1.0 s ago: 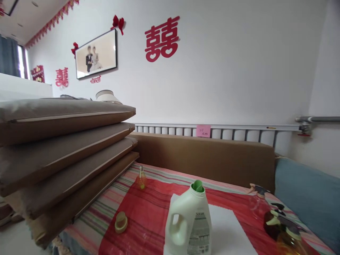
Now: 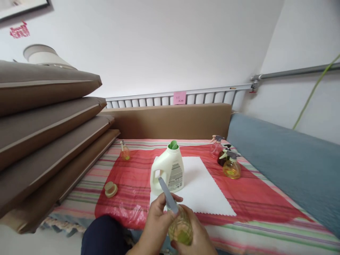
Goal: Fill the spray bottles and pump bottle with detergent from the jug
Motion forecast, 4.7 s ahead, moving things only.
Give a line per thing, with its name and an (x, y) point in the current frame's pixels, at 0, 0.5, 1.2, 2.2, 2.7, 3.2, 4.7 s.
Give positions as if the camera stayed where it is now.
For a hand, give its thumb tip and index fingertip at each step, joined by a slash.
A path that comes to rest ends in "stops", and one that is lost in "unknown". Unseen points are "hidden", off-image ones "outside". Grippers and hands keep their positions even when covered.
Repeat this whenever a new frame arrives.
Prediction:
pale green detergent jug: (169, 171) (169, 171) (169, 171) (169, 171) (171, 169) (176, 167) hidden
textured yellow spray bottle: (180, 225) (184, 222) (181, 226) (192, 229) (212, 218) (232, 208) (224, 155)
grey trigger spray head with tube: (169, 196) (172, 193) (170, 201) (123, 175) (143, 166) (151, 150) hidden
left hand: (180, 209)/(179, 200) (174, 212)/(170, 194) (180, 210)/(175, 195) (133, 168)/(134, 170) (154, 162)/(155, 159) (157, 153)/(156, 152) unknown
right hand: (177, 241)/(177, 206) (178, 233)/(182, 205) (174, 247)/(173, 210) (190, 244)/(190, 212) unknown

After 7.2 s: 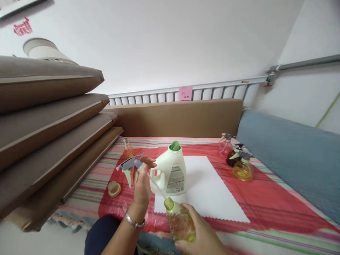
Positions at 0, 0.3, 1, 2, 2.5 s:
textured yellow spray bottle: (180, 222) (181, 214) (191, 229) (187, 216) (187, 217)
grey trigger spray head with tube: (131, 166) (155, 177) (171, 184) (174, 180) (173, 182)
left hand: (145, 163)/(149, 160) (167, 184)/(170, 178) (186, 203)/(188, 189) (176, 194)/(176, 183) (168, 188)/(166, 181)
right hand: (182, 244)/(178, 205) (178, 232)/(179, 195) (185, 244)/(183, 190) (179, 228)/(184, 194) (181, 229)/(187, 195)

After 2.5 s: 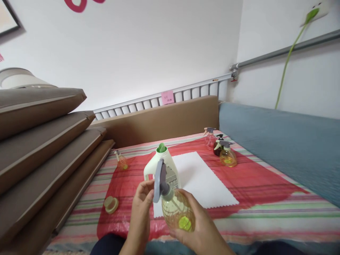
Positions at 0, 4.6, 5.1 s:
textured yellow spray bottle: (177, 211) (119, 171) (119, 171)
grey trigger spray head with tube: (160, 181) (112, 159) (112, 159)

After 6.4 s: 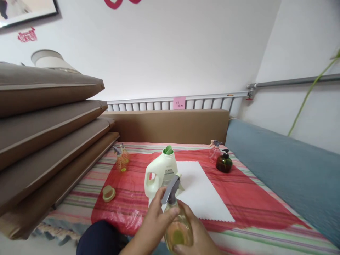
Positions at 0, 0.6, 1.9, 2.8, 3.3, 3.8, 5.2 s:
pale green detergent jug: (163, 172) (163, 172) (163, 172) (163, 172) (164, 174) (173, 172) (187, 172)
smooth yellow spray bottle: (178, 229) (179, 229) (177, 226) (179, 230) (200, 217) (218, 206) (225, 155)
grey and pale green spray head: (172, 191) (169, 190) (157, 185) (118, 162) (137, 167) (153, 163) (175, 158)
left hand: (177, 205)/(176, 190) (181, 207)/(177, 195) (166, 197)/(165, 188) (128, 164)/(130, 168) (141, 165)/(147, 162) (160, 161)/(163, 159) (179, 160)/(181, 158)
right hand: (176, 248)/(173, 199) (177, 246)/(174, 197) (175, 246)/(175, 201) (182, 251)/(177, 207) unknown

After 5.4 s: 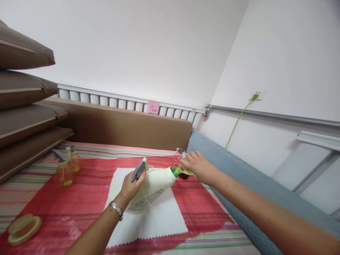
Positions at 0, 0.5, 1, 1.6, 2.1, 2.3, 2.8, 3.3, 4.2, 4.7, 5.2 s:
pale green detergent jug: (151, 187) (147, 189) (140, 188) (121, 192) (128, 190) stops
smooth yellow spray bottle: (187, 166) (188, 160) (177, 155) (147, 210) (136, 243) (137, 244) (130, 245) outside outside (112, 246) (104, 252)
grey and pale green spray head: (140, 170) (140, 173) (126, 176) (96, 179) (78, 176) (88, 177) (113, 201) (108, 204) (110, 209) (86, 201) (81, 197)
left hand: (144, 172)/(147, 169) (145, 175)/(147, 172) (130, 178)/(135, 173) (101, 178)/(113, 177) (85, 179)/(101, 174) (97, 181)/(110, 178) (122, 207)/(134, 207) (115, 210)/(131, 214) (120, 208)/(120, 229) (97, 201)/(99, 218) (91, 199)/(94, 218)
right hand: (195, 170)/(182, 163) (175, 171)/(174, 167) (166, 169)/(161, 167) (145, 216)/(155, 188) outside/(138, 221) outside/(139, 224) outside/(135, 216) outside/(129, 226) (136, 238)/(134, 232) outside/(128, 222) (126, 244)/(105, 241)

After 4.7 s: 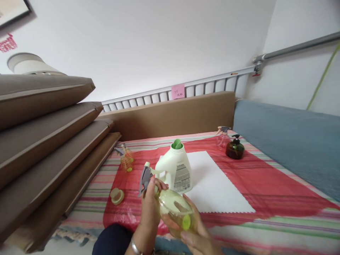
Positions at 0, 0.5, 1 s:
smooth yellow spray bottle: (175, 210) (171, 213) (168, 213)
grey and pale green spray head: (147, 178) (143, 175) (139, 177)
left hand: (154, 178)/(159, 190) (150, 176)/(156, 189) (145, 176)/(153, 187)
right hand: (187, 228)/(183, 196) (187, 210)/(169, 207) (178, 230)/(175, 198)

